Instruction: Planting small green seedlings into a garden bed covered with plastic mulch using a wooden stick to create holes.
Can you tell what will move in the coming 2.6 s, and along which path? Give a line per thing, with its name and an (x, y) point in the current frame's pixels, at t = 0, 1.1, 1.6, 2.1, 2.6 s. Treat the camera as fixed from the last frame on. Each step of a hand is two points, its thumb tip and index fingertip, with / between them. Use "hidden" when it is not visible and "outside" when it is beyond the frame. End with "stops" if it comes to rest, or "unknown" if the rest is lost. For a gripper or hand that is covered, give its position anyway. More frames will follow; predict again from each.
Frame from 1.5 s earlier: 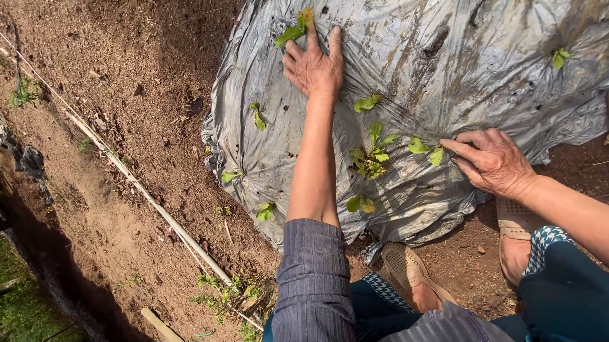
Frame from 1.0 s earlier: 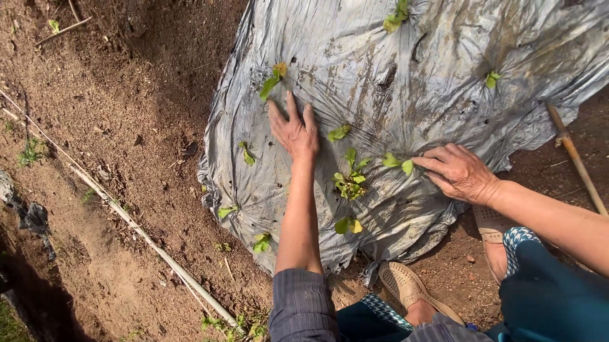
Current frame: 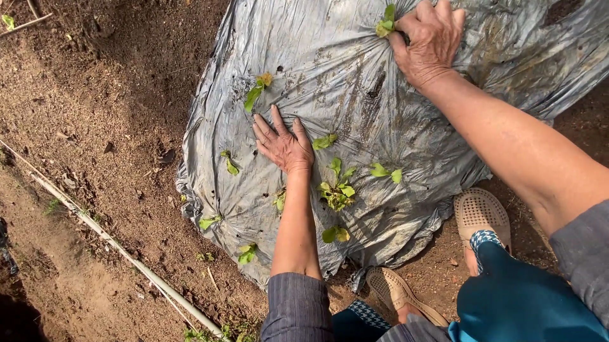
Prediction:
right hand: (391, 29)/(398, 29) (478, 97)/(477, 79) (497, 72)/(519, 49) outside outside

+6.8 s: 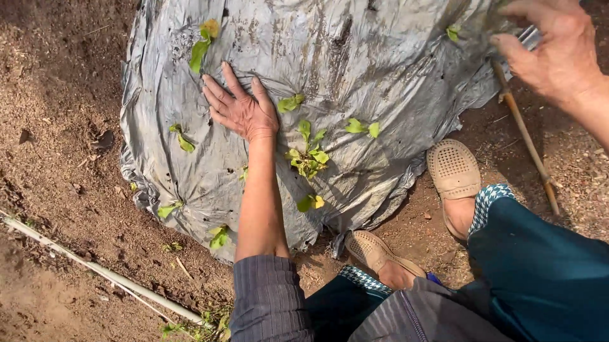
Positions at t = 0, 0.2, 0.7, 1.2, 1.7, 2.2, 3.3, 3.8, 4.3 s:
wooden stick: (524, 135) (524, 135) (524, 135) (538, 132) outside outside hidden hidden hidden
bunch of green seedlings: (308, 156) (308, 156) (308, 156) (305, 160) outside (260, 218) hidden hidden hidden
left hand: (256, 79)/(223, 66) (272, 110)/(230, 91) (327, 172)/(309, 135) (306, 170)/(305, 159) outside/(228, 319) (261, 210)/(263, 211) unknown

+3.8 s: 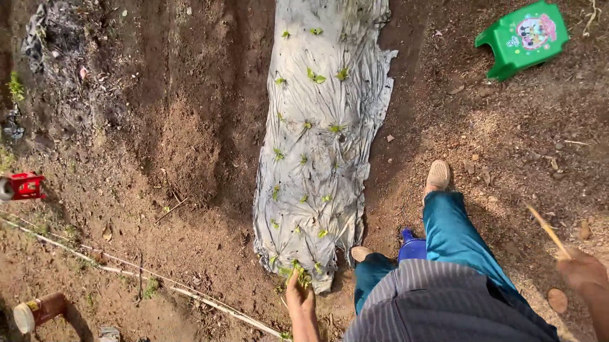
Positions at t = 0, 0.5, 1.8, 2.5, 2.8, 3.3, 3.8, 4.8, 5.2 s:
wooden stick: (557, 240) outside outside outside outside outside outside outside outside
bunch of green seedlings: (298, 276) (327, 206) outside outside outside outside outside outside outside
left hand: (298, 275)/(294, 271) (328, 200)/(324, 202) outside outside outside outside outside outside outside
right hand: (564, 261)/(569, 251) outside outside outside outside outside outside outside outside

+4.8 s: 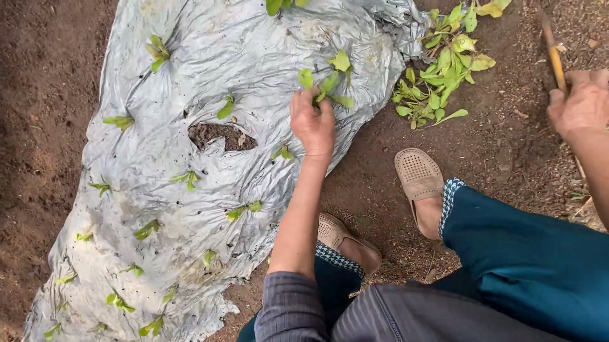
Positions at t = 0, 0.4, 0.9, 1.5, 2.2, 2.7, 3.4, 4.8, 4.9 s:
wooden stick: (559, 72) outside outside hidden hidden hidden hidden hidden hidden
bunch of green seedlings: (324, 89) (423, 91) (423, 110) hidden hidden hidden hidden hidden hidden
left hand: (322, 101)/(319, 92) (428, 105)/(419, 91) (346, 95)/(323, 75) (330, 94)/(329, 63) (304, 101)/(290, 74) (307, 96)/(279, 68) (301, 97)/(271, 69) (287, 90)/(256, 71) (286, 92)/(254, 72)
right hand: (555, 94)/(567, 82) (499, 67)/(494, 26) (417, 66)/(406, 49) (351, 77)/(354, 68) (354, 43)/(344, 34) (285, 12)/outside (288, 11)/outside outside outside

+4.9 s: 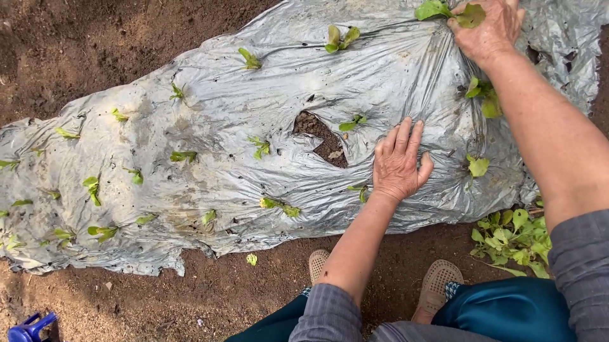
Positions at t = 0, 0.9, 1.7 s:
right hand: (450, 21)/(468, 9) (334, 52)/(348, 37) (337, 82)/(341, 52)

